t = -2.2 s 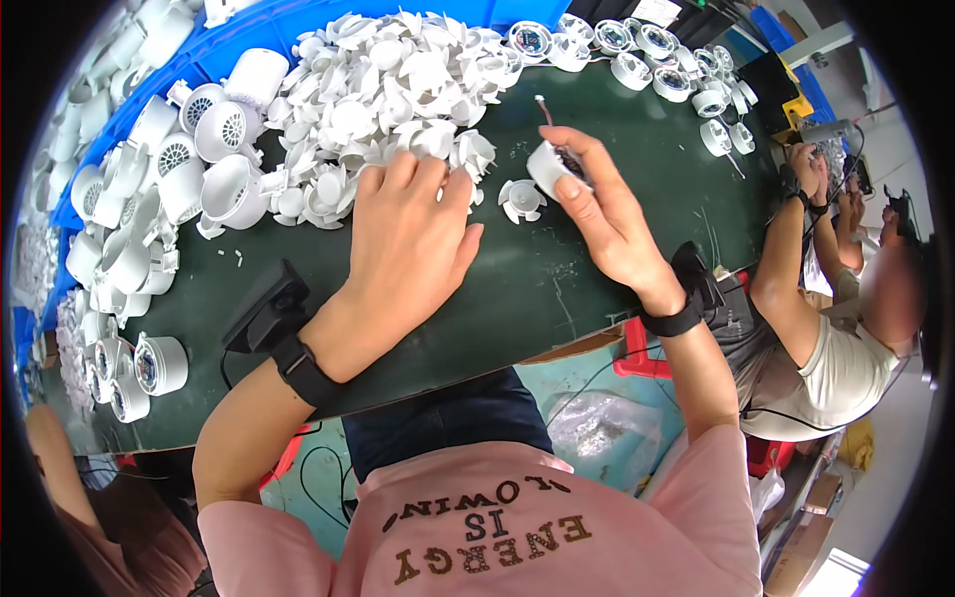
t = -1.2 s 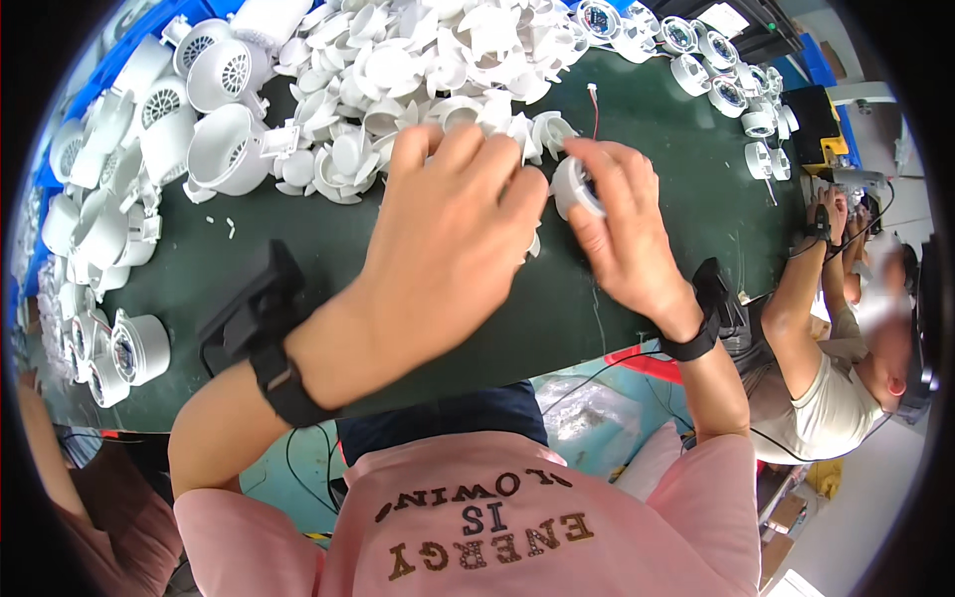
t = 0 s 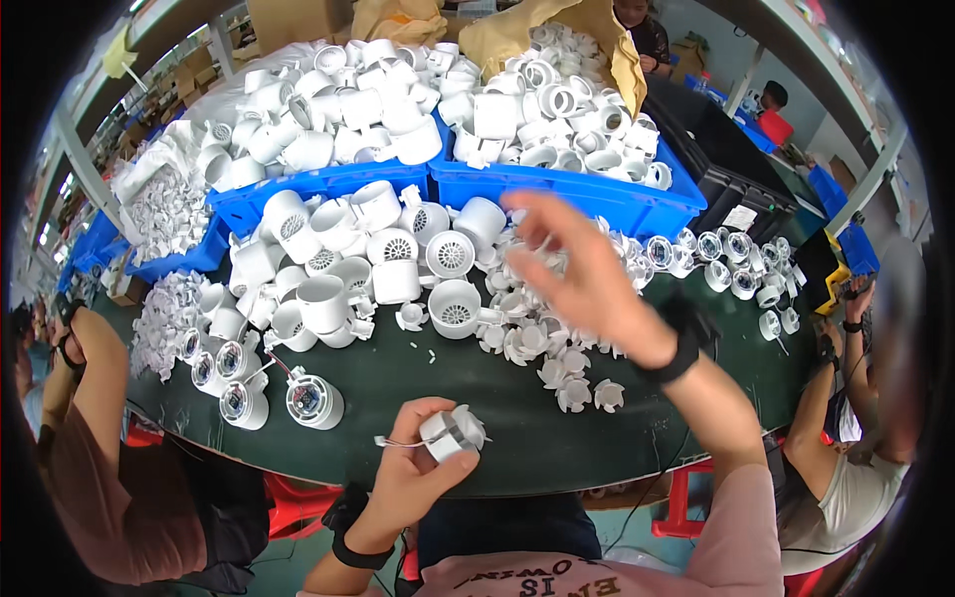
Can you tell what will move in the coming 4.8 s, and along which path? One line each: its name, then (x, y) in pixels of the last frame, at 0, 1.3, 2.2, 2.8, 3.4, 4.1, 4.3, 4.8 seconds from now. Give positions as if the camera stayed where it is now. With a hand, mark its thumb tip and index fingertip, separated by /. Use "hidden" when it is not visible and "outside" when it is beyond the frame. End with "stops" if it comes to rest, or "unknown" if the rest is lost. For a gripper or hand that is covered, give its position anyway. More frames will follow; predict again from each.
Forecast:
white fan motor module with wire: (442, 436) (459, 478) (466, 474) (457, 476) stops
white fan impeller: (467, 428) (489, 493) (497, 492) (494, 494) (493, 500) (501, 501) stops
white fan housing with grille: hidden (487, 133) (453, 292) stops
white fan housing with grille: hidden hidden hidden (465, 96) (430, 218) stops
left hand: (471, 448)/(459, 405) (470, 470)/(490, 455) (479, 474)/(486, 447) (466, 470)/(485, 451) (462, 474)/(483, 452) (468, 488)/(484, 457) stops
right hand: (523, 263)/(524, 207) (487, 145)/(523, 135) (501, 116)/(463, 96) (549, 133)/(516, 106) (502, 106)/(471, 76) (505, 114)/(491, 58) (511, 128)/(512, 93) (525, 112)/(522, 90)

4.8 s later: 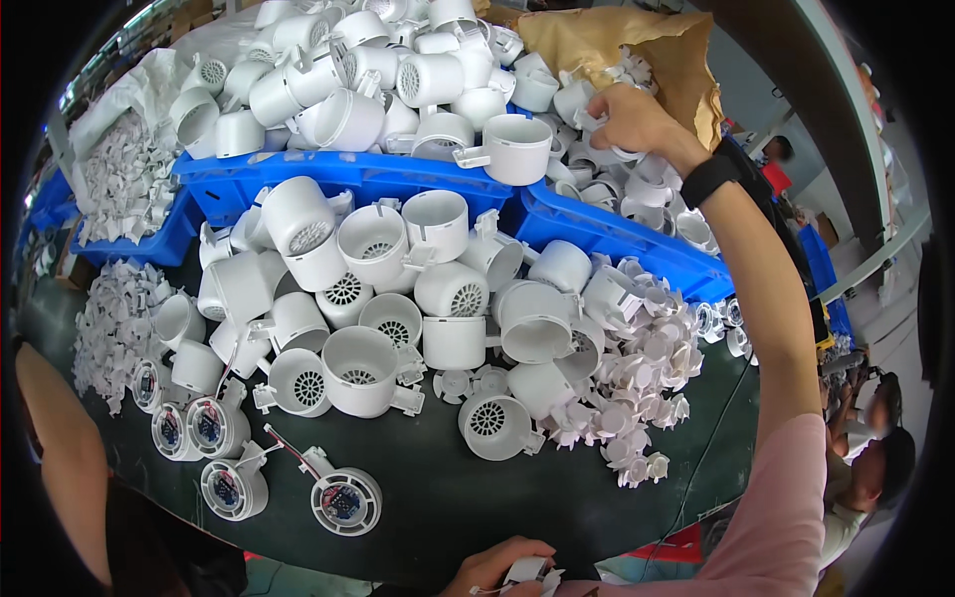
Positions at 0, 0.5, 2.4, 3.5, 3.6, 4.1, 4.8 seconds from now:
white fan motor module with wire: (524, 575) (518, 572) (519, 570) (464, 553) (458, 557) (450, 545) (601, 546)
white fan impeller: (551, 582) (544, 580) (546, 577) hidden hidden (476, 555) (620, 543)
white fan housing with grille: (582, 104) (486, 270) (422, 300) stops
white fan housing with grille: hidden hidden hidden (538, 257) (525, 280) (509, 295) (509, 295)
left hand: (536, 581)/(552, 550) (522, 570)/(542, 548) (529, 576)/(548, 551) (474, 576)/(479, 539) (471, 578)/(479, 540) (452, 545)/(469, 526) (611, 528)/(608, 516)
right hand: (599, 144)/(595, 116) (590, 327)/(557, 305) (588, 302)/(561, 239) (593, 303)/(590, 295) (578, 335)/(576, 324) (674, 184)/(675, 170) (634, 569)/(630, 507)

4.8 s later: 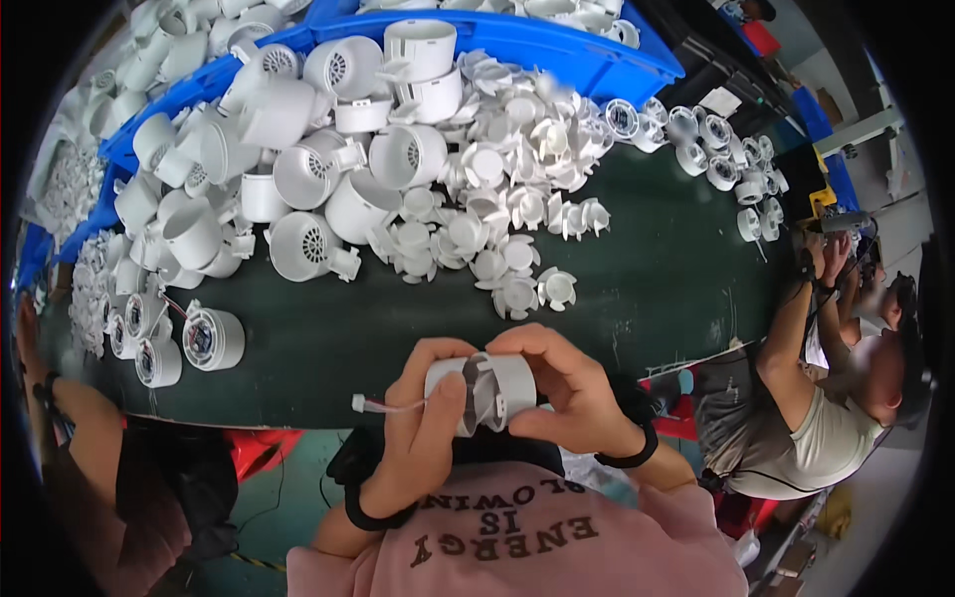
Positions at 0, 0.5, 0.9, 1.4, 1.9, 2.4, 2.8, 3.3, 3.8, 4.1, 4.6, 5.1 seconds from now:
white fan motor module with wire: (451, 394) (465, 396) (459, 399) (466, 428) (420, 412) (547, 369) (543, 360) (596, 338) (527, 243) (572, 250) (546, 266) (523, 274)
white plastic ring sleeve: (510, 388) (504, 394) (509, 395) (507, 431) (450, 417) (525, 348) (510, 356) (542, 348) (488, 239) (535, 237) (512, 259) (490, 272)
white fan housing with grille: (363, 206) (363, 206) (363, 206) (363, 206) (363, 206) (363, 206) (363, 206) (363, 206) (363, 206) (473, 266) (405, 293) (369, 261)
white fan housing with grille: (278, 112) (278, 112) (278, 112) (278, 112) (278, 112) (278, 112) (255, 140) (362, 219) (335, 242) stops
left hand: (450, 366)/(469, 355) (450, 362)/(480, 358) (448, 374)/(475, 356) (467, 409)/(491, 390) (425, 392)/(430, 358) (460, 423)/(428, 325) (304, 126)/(253, 107) (393, 247)/(377, 231) (413, 315)/(425, 258) (500, 306)/(463, 235) (419, 330)/(400, 244) (379, 268)/(368, 224)
right hand: (507, 436)/(496, 343) (496, 441)/(498, 349) (496, 440)/(503, 352) (488, 460)/(493, 383) (442, 453)/(448, 364) (510, 406)/(544, 296) (517, 402)/(536, 317) (565, 405)/(595, 271) (529, 268)/(538, 211) (576, 264)/(574, 213) (549, 284)/(556, 222) (517, 308)/(532, 238)

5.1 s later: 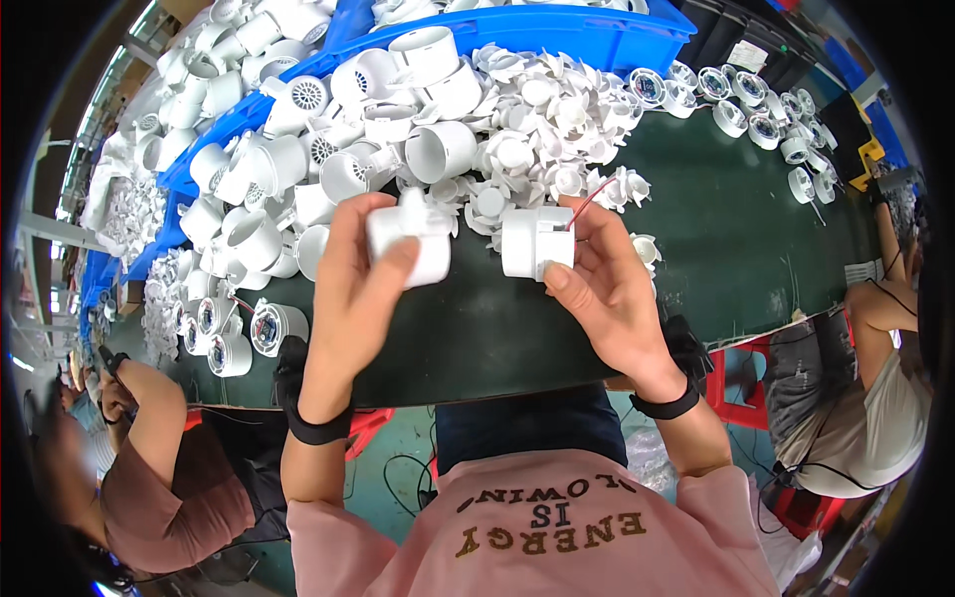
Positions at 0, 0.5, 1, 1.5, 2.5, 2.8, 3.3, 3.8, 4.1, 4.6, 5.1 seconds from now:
white fan motor module with wire: (555, 243) (496, 346) (490, 366) (351, 351) (293, 320) stops
white plastic ring sleeve: (519, 243) (471, 319) hidden hidden hidden hidden hidden hidden hidden hidden hidden
white fan housing with grille: (409, 245) (453, 350) (462, 367) (350, 349) (307, 323) stops
white fan motor module with wire: hidden hidden hidden (767, 117) (740, 156) (660, 224) (707, 232) (687, 235) (714, 225) (566, 329) (388, 387)
white fan impeller: (643, 251) (643, 251) (643, 251) (643, 251) (643, 251) (643, 251) (689, 244) (696, 239) (699, 236) (546, 332) (454, 381)
white fan impeller: hidden (632, 287) (632, 287) (632, 287) (632, 287) (632, 287) (632, 287) (633, 284) (598, 276) hidden hidden
left hand: (410, 247)/(402, 211) (419, 332)/(451, 287) (441, 376)/(451, 306) (358, 355)/(350, 314) (377, 386)/(362, 357) (459, 393)/(457, 368) (531, 392)/(535, 359) (627, 313)/(632, 293) (598, 304)/(602, 282) (498, 277)/(589, 282) (384, 381)/(449, 331)
right hand: (546, 275)/(560, 207) (491, 406)/(494, 290) (489, 416)/(495, 308) (652, 166)/(654, 122) (740, 154)/(744, 153) (674, 222)/(657, 189) (722, 239)/(704, 200) (690, 245)/(682, 210) (728, 224)/(710, 192) (590, 362)/(604, 304) (554, 13)/outside

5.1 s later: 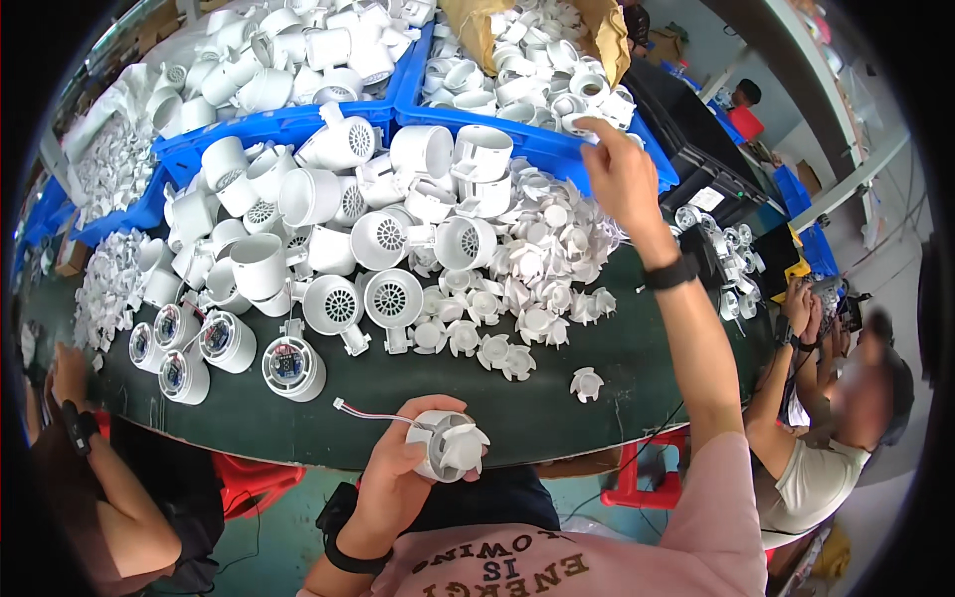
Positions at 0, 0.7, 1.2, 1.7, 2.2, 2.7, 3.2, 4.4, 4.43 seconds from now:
white fan housing with grille: (392, 298) (392, 298) (392, 298) (392, 298) (392, 298) (393, 296) (430, 385) (515, 439) (517, 444)
white fan motor module with wire: (434, 443) (459, 419) (504, 430) (530, 444) (545, 432) (570, 447) (580, 419) (566, 430) (562, 436)
white fan impeller: (464, 446) (485, 422) hidden hidden hidden hidden hidden hidden hidden
white plastic ring sleeve: (583, 127) (529, 405) (529, 428) (545, 446) (541, 405) (520, 427) (525, 408) (536, 421) (532, 427)
left hand: (418, 438)/(460, 402) (456, 394)/(470, 384) (487, 408)/(496, 393) (513, 440)/(513, 407) (546, 474)/(530, 386) (386, 312)/(385, 283) (408, 397)/(395, 392) (510, 429)/(501, 400) (510, 433)/(503, 403)
right hand: (591, 150)/(581, 124) (533, 442)/(527, 343) (524, 448)/(513, 398) (544, 470)/(534, 391) (513, 456)/(547, 373) (525, 464)/(513, 399) (524, 456)/(535, 378) (530, 490)/(552, 409) (530, 493)/(550, 412)

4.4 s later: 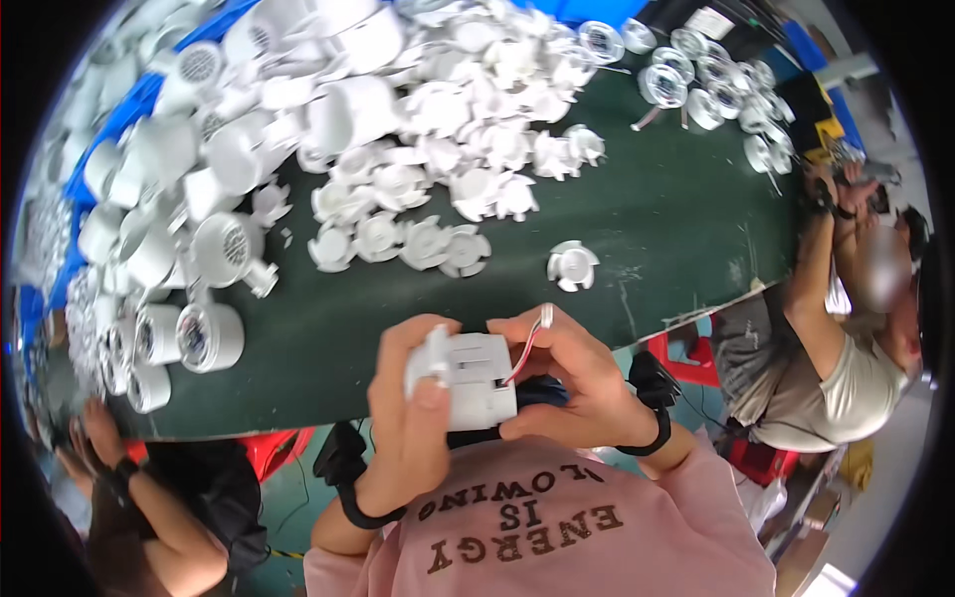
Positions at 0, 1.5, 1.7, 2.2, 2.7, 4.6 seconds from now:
white fan housing with grille: (452, 385) (421, 383) (289, 396) (182, 383) (182, 381) (182, 404)
white fan motor module with wire: (500, 381) (455, 411) (301, 409) (167, 390) (170, 387) (170, 410)
white fan motor module with wire: (704, 109) (704, 109) (704, 109) (688, 102) (611, 275) (505, 450)
white fan impeller: (573, 266) (573, 266) (573, 266) (573, 266) (573, 266) (457, 459)
left hand: (426, 380)/(432, 321) (417, 412)/(386, 331) (290, 402)/(265, 352) (162, 372)/(162, 364) (157, 363)/(166, 355) (517, 438)/(518, 391)
right hand: (493, 439)/(491, 330) (459, 438)/(466, 378) (573, 339)/(575, 293) (668, 106)/(681, 82) (601, 316)/(642, 283) (515, 496)/(520, 451)

